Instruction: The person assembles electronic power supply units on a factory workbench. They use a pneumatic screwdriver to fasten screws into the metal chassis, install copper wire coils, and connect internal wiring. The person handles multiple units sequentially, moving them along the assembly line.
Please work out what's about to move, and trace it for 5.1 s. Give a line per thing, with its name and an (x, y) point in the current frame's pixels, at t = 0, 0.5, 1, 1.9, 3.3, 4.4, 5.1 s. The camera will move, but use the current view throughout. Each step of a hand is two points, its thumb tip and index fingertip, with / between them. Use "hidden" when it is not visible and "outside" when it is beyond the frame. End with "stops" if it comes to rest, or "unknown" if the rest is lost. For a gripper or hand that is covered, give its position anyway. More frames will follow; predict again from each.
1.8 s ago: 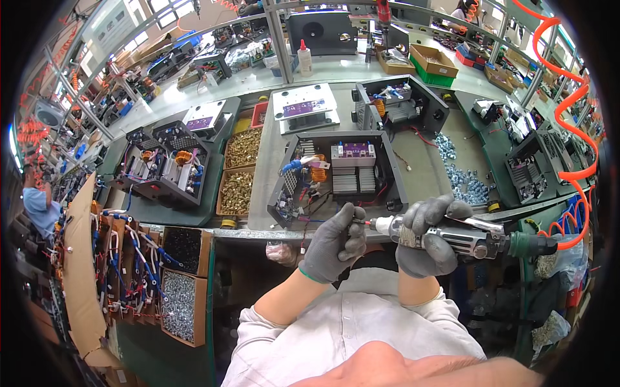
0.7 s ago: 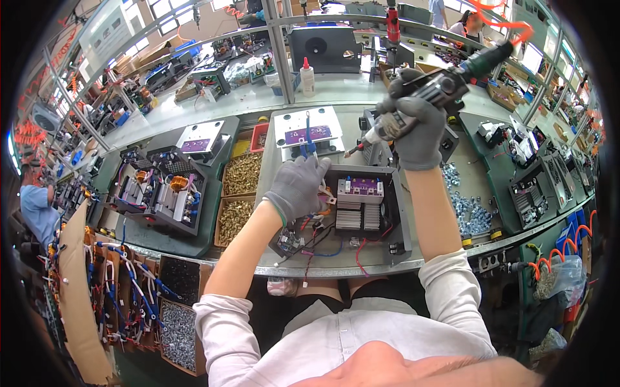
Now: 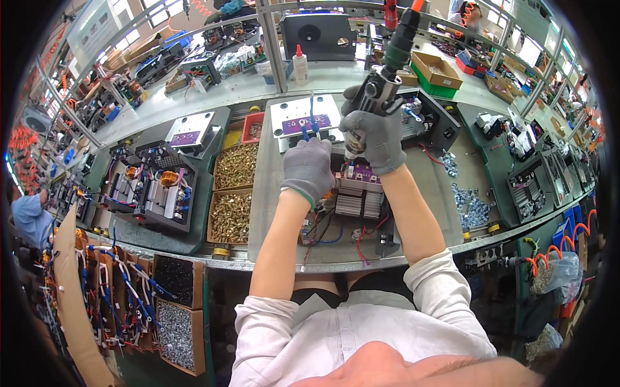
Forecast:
pneumatic screwdriver: (378, 94) (356, 97) (346, 98) (359, 101) (505, 250) (553, 208) (531, 125)
open power supply chassis: (349, 198) (351, 200) (351, 200) (352, 199) (331, 189) stops
open power supply chassis: (418, 120) (418, 120) (418, 120) (418, 120) (418, 120) (426, 172) (437, 188)
left hand: (326, 169)/(322, 153) (329, 171)/(324, 154) (333, 170)/(325, 152) (332, 168)/(326, 152) (439, 250)/(441, 240) (396, 159)/(406, 130) (380, 206)/(356, 197)
right hand: (348, 119)/(348, 97) (330, 126)/(329, 111) (328, 124)/(328, 108) (336, 135)/(333, 114) (504, 245)/(518, 218) (534, 209)/(546, 177) (495, 120)/(495, 99)

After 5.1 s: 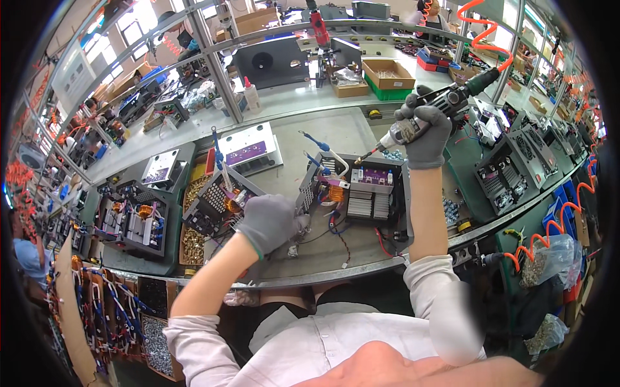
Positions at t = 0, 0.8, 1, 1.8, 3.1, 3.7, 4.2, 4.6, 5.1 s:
pneumatic screwdriver: (438, 104) (376, 107) (364, 110) (365, 107) (459, 276) stops
open power supply chassis: (223, 208) (223, 208) (223, 208) (223, 208) (241, 216) (216, 222) (236, 209) (209, 205) (137, 227)
open power supply chassis: (356, 198) (356, 193) (356, 193) (357, 195) (364, 203) (346, 198) (372, 177) (329, 181) (218, 206)
gray conveyor pallet: (305, 198) (305, 198) (305, 198) (305, 198) (305, 198) (305, 198) (305, 198) (262, 204) (189, 229)
left hand: (310, 222)/(287, 216) (338, 224)/(316, 224) (337, 224)/(315, 223) (333, 221)/(313, 221) (243, 259)/(240, 249) (185, 249)/(188, 249) (281, 229)/(266, 239) (224, 232)/(215, 238) (267, 276)/(264, 270)
right hand: (420, 112)/(419, 89) (352, 135)/(352, 117) (343, 137)/(344, 119) (346, 135)/(347, 118) (438, 276)/(444, 268) (399, 179)/(397, 199) (410, 190)/(407, 184) (363, 204)/(355, 199) (245, 228)/(246, 217)

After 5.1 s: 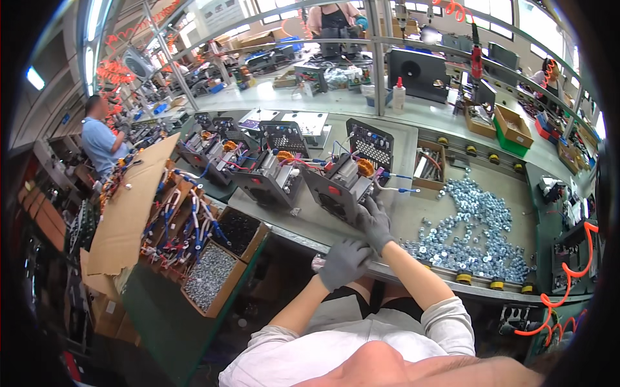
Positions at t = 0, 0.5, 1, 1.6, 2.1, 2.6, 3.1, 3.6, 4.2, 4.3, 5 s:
open power supply chassis: (349, 176) (314, 167) stops
gray conveyor pallet: (315, 184) (297, 176) (302, 169) (303, 178) stops
green conveyor pallet: (557, 237) (557, 237) (557, 237) (561, 219) (559, 231) (515, 222) (457, 227) (455, 226) (449, 220) (447, 216) (433, 212)
gray chassis with fan and red switch: (576, 261) (576, 261) (576, 261) (576, 261) (576, 261) (576, 261) (398, 202) (415, 204) (425, 189) stops
gray chassis with fan and red switch: hidden hidden hidden hidden hidden hidden (480, 207) (490, 217) (487, 206) (491, 202) (492, 202)
left hand: (367, 257)/(369, 250) (369, 236)/(365, 221) (363, 235)/(361, 223) (350, 237)/(349, 229) (353, 235)/(353, 228) (356, 234)/(354, 226) (395, 253)/(395, 235) (407, 260)/(411, 236) (407, 245)/(407, 218) (402, 248)/(401, 223) (236, 243)/(219, 225)
right hand: (363, 207)/(365, 199) (443, 235)/(450, 225) (456, 235)/(459, 234) (529, 235)/(533, 235) (528, 252)/(537, 247) (448, 236)/(456, 228) (467, 231)/(476, 225) (481, 244)/(487, 245) (480, 235)/(484, 227) (483, 235)/(486, 227) (481, 248)/(486, 244)

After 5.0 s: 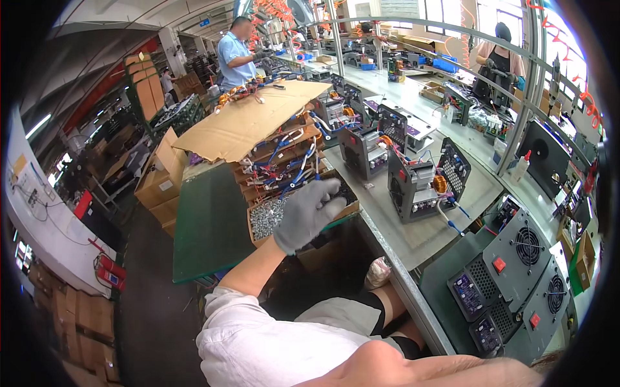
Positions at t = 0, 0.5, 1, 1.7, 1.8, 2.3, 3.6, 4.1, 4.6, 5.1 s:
cardboard sheet: (252, 118) (229, 101) (180, 124) (196, 145) (194, 145) (178, 179) (191, 238) stops
copper coil with wire leads: hidden hidden hidden (211, 108) (211, 108) (211, 108) (211, 108) (204, 200) (247, 225) (416, 262)
copper coil with wire leads: hidden hidden hidden (228, 100) (228, 100) (228, 100) (228, 100) (228, 100) (235, 208) (429, 254)
left hand: (336, 201)/(331, 178) (204, 102)/(211, 103) (128, 141)/(142, 141) (172, 161)/(178, 148) (171, 167)/(174, 153) (153, 212)/(151, 198) (185, 223)/(169, 223) (208, 203)/(205, 202) (209, 211)/(213, 203) (414, 229)/(426, 232)
right hand: (497, 347)/(501, 348) (495, 347)/(500, 347) (495, 351)/(503, 346) (491, 349)/(496, 349) (485, 350)/(491, 348) (361, 221)/(366, 194) (372, 289)/(375, 274) (431, 315)/(436, 305) (422, 313)/(428, 304) (448, 343)/(453, 336)

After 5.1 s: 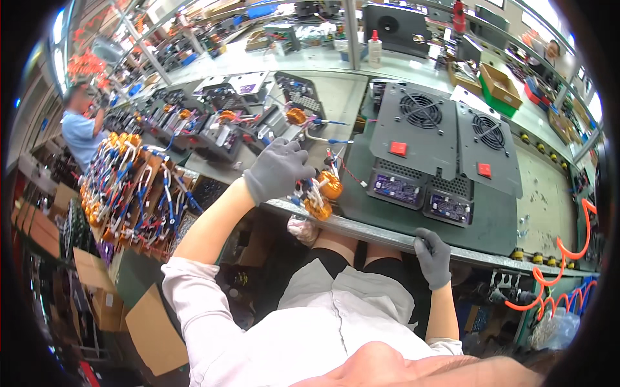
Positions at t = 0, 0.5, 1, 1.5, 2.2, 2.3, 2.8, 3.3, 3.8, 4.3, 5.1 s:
copper coil with wire leads: (318, 205) (333, 181) (345, 221) (368, 236) (409, 187) (409, 186) (409, 185) (408, 184) (395, 176) stops
copper coil with wire leads: (329, 185) (337, 161) (337, 161) (337, 161) (337, 161) (337, 161) (337, 161) (337, 161) (341, 159) (307, 208) (385, 231)
left hand: (297, 175)/(310, 170) (346, 196)/(324, 164) (350, 230)/(353, 198) (369, 238)/(382, 213) (406, 189)/(413, 171) (404, 188)/(412, 170) (405, 187)/(413, 167) (408, 187)/(414, 167) (351, 170)/(334, 139) (296, 189)/(323, 181) (378, 213)/(401, 222)
right hand: (417, 241)/(417, 232) (406, 222)/(403, 215) (401, 211)/(394, 205) (394, 190)/(396, 175) (426, 146)/(427, 138) (426, 145)/(426, 137) (423, 141)/(423, 133) (422, 143)/(420, 135) (428, 189)/(425, 179) (425, 223)/(423, 209) (445, 219)/(445, 212)

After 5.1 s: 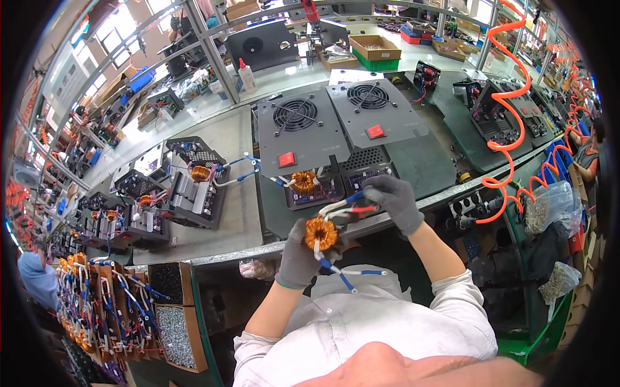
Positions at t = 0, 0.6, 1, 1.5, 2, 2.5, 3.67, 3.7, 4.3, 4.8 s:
gray chassis with fan and red switch: (302, 143) (302, 143) (302, 143) (302, 143) (302, 143) (302, 143) (289, 130) (289, 131) (292, 135) (292, 135)
gray chassis with fan and red switch: (375, 124) (375, 124) (375, 124) (375, 124) (375, 124) (375, 124) (349, 124) stops
copper coil with wire leads: (320, 233) (390, 174) (389, 173) (388, 171) (388, 171) (389, 172) (386, 171) (386, 171) (378, 180) (383, 199)
second pneumatic screwdriver: (489, 207) (489, 207) (489, 207) (489, 207) (489, 207) (489, 207) (489, 207) (489, 207) (489, 207) (528, 216)
left hand: (303, 222)/(330, 218) (389, 178)/(389, 163) (388, 174)/(385, 163) (387, 173)/(386, 163) (386, 173)/(386, 164) (384, 174)/(384, 165) (356, 173)/(347, 173) (354, 174)/(346, 174) (373, 165)/(363, 162) (388, 191)/(377, 175)

